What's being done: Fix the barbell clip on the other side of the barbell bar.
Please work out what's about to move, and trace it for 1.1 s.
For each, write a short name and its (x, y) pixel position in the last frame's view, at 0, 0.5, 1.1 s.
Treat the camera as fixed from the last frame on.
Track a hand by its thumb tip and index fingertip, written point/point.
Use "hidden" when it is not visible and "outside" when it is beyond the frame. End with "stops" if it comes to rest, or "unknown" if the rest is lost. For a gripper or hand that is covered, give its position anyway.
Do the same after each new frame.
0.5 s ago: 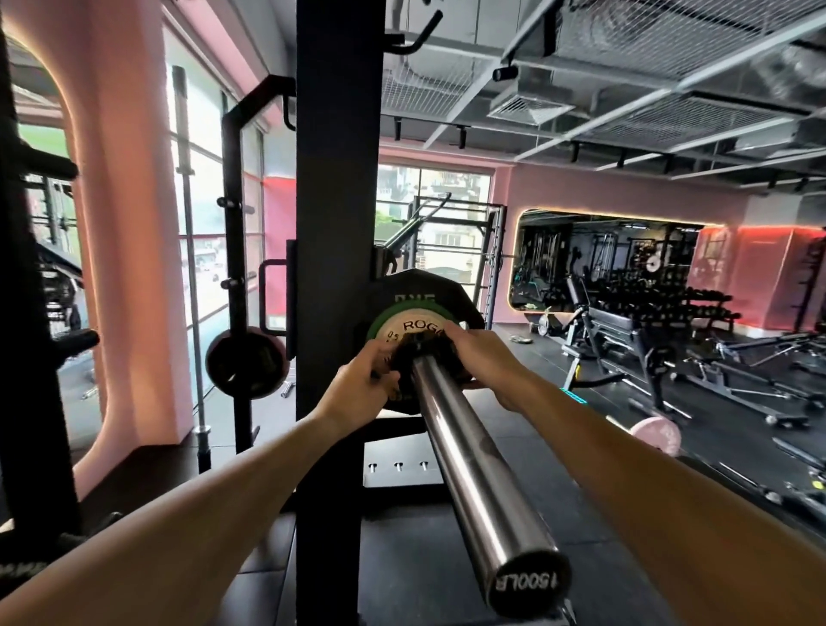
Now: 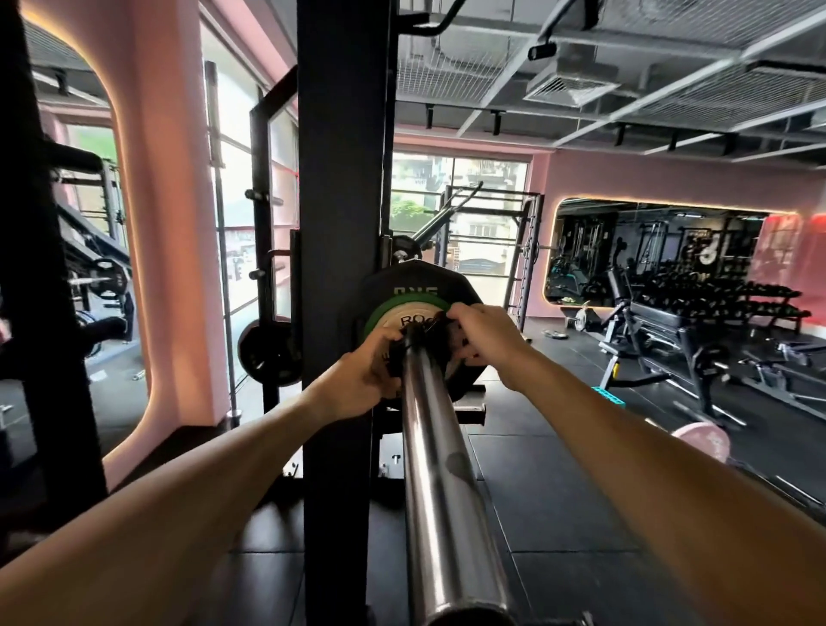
left hand: (389, 384)/(402, 342) (388, 387)/(393, 351) (375, 357)/(389, 337)
right hand: (448, 309)/(447, 331) (450, 325)/(432, 348) (461, 344)/(461, 355)

